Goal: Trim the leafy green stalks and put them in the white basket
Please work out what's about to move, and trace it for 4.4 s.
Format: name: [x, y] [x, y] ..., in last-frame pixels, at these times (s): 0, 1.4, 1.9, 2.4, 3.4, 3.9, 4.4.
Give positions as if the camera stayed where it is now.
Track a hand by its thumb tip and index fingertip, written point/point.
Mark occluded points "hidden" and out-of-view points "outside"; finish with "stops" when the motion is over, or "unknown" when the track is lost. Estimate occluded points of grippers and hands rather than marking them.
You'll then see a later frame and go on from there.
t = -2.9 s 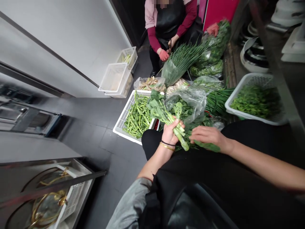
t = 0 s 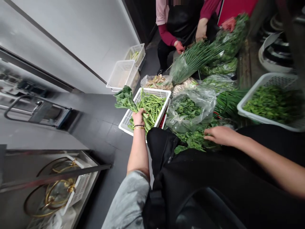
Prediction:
bunch of leafy green stalks: [130, 103] [186, 111] [175, 116] [165, 110] [165, 112] [169, 112] [133, 98]
left hand: [146, 106]/[142, 108] [193, 126]/[186, 123] [186, 126]/[188, 125] [185, 123]/[183, 118] [187, 124]/[183, 121] [189, 127]/[187, 123] [144, 107]/[140, 106]
right hand: [204, 135]/[205, 135] [192, 109]/[196, 117] [197, 105]/[198, 111] [202, 129]/[207, 128] [195, 132]/[197, 132] [191, 109]/[197, 116] [240, 99]/[259, 93]

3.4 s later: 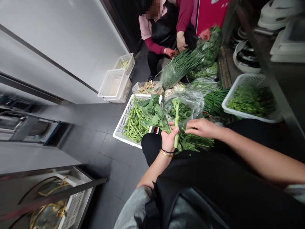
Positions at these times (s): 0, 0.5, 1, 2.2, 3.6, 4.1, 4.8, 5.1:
bunch of leafy green stalks: [157, 118] [161, 117] [126, 107] [168, 113] [168, 117] [169, 119] [171, 119] [173, 118]
green stalk with floret: [177, 121] [181, 125] hidden hidden hidden hidden hidden hidden
green stalk with floret: hidden hidden hidden [184, 115] [179, 123] [181, 124] [183, 124] [186, 122]
left hand: [179, 127]/[175, 125] [181, 130]/[179, 126] [137, 114]/[134, 113] [183, 126]/[178, 123] [182, 125]/[180, 124] [183, 126]/[180, 126] [183, 129]/[186, 129] [182, 127]/[186, 131]
right hand: [187, 134]/[189, 134] [181, 112]/[187, 118] [223, 99]/[238, 93] [183, 113]/[189, 120] [188, 129]/[191, 128] [183, 124]/[187, 126] [193, 114]/[193, 117] [191, 108]/[195, 112]

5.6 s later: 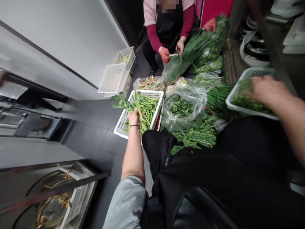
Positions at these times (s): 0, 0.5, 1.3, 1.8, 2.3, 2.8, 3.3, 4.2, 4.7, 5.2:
bunch of leafy green stalks: [126, 104] [181, 113] [181, 117] [182, 116] [176, 121] [182, 117] [182, 124] [183, 127] [181, 122] [182, 123]
left hand: [138, 109]/[139, 110] [189, 122]/[190, 121] [184, 121]/[181, 116] [182, 121]/[186, 125] [175, 117]/[180, 121] [182, 121]/[183, 125] [180, 120]/[186, 126] [183, 119]/[181, 123] [180, 116]/[183, 119] [182, 116]/[181, 120]
right hand: [238, 83]/[249, 88] [177, 110]/[185, 113] unknown

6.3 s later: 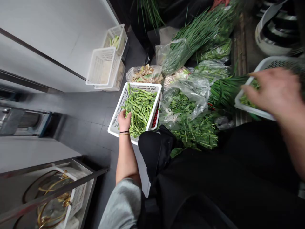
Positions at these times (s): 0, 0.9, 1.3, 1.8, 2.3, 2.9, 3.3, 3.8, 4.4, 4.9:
clear plastic bag of greens: [184, 102] [175, 102] [180, 103] [184, 99] [180, 100] [198, 108] stops
bunch of leafy green stalks: hidden hidden hidden [180, 97] [172, 99] [165, 111] [168, 118] [153, 128] [158, 127] [151, 128]
green stalk with floret: hidden hidden hidden hidden hidden hidden hidden [189, 133] [182, 131] [174, 134]
left hand: [132, 111]/[129, 109] [175, 124]/[172, 126] [178, 124]/[175, 126] [175, 111]/[170, 94] [169, 109]/[167, 109] [167, 129]/[178, 124] [170, 147]/[183, 137] [165, 142]/[172, 132] [172, 140]/[174, 131] [164, 141]/[168, 130]

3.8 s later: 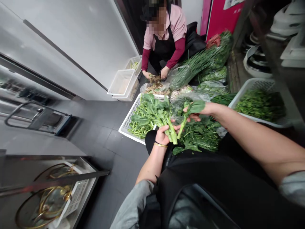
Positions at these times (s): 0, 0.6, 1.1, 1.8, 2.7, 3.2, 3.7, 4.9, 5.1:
bunch of leafy green stalks: [160, 116] [163, 117] [158, 116] [159, 118] [167, 116] [133, 108] [167, 113] [147, 122] [165, 120]
green stalk with floret: [185, 119] [181, 122] [174, 122] [177, 128] [186, 127] hidden hidden hidden hidden
green stalk with floret: hidden hidden hidden hidden hidden hidden [178, 125] [198, 114] [185, 116]
left hand: [168, 127]/[173, 121] [172, 127]/[175, 121] [166, 125]/[170, 120] [168, 128]/[172, 123] [169, 134]/[179, 130] [145, 115]/[144, 115] [177, 127]/[180, 122] [158, 129]/[158, 126] [176, 132]/[175, 128]
right hand: [181, 112]/[192, 119] [186, 137]/[190, 134] [188, 135]/[193, 139] [182, 126]/[187, 129] [185, 117]/[181, 119] [199, 131]/[204, 134] [175, 119]/[179, 119] [197, 124]/[199, 123] [179, 124]/[185, 122]

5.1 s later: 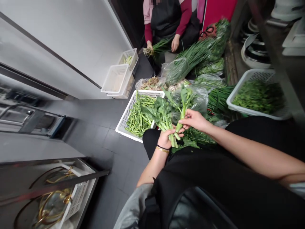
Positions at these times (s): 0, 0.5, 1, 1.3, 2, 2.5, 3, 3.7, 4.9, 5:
bunch of leafy green stalks: [162, 118] [163, 116] [167, 117] [160, 122] [159, 115] [156, 119] [160, 117] hidden [153, 119] [159, 118]
green stalk with floret: [183, 113] [178, 119] [178, 116] [180, 116] [172, 111] [177, 115] [180, 115] [186, 115] hidden hidden
left hand: [174, 130]/[173, 126] [177, 127]/[177, 123] [175, 135]/[171, 128] [173, 135]/[176, 132] [175, 131]/[179, 128] stops
right hand: [178, 122]/[184, 119] [178, 115]/[181, 117] [174, 103]/[183, 109] [183, 120]/[185, 122] [178, 105]/[177, 116] [180, 103]/[185, 110] [182, 102]/[185, 105] [184, 105]/[187, 110] [179, 115]/[181, 116] [179, 113]/[180, 115]

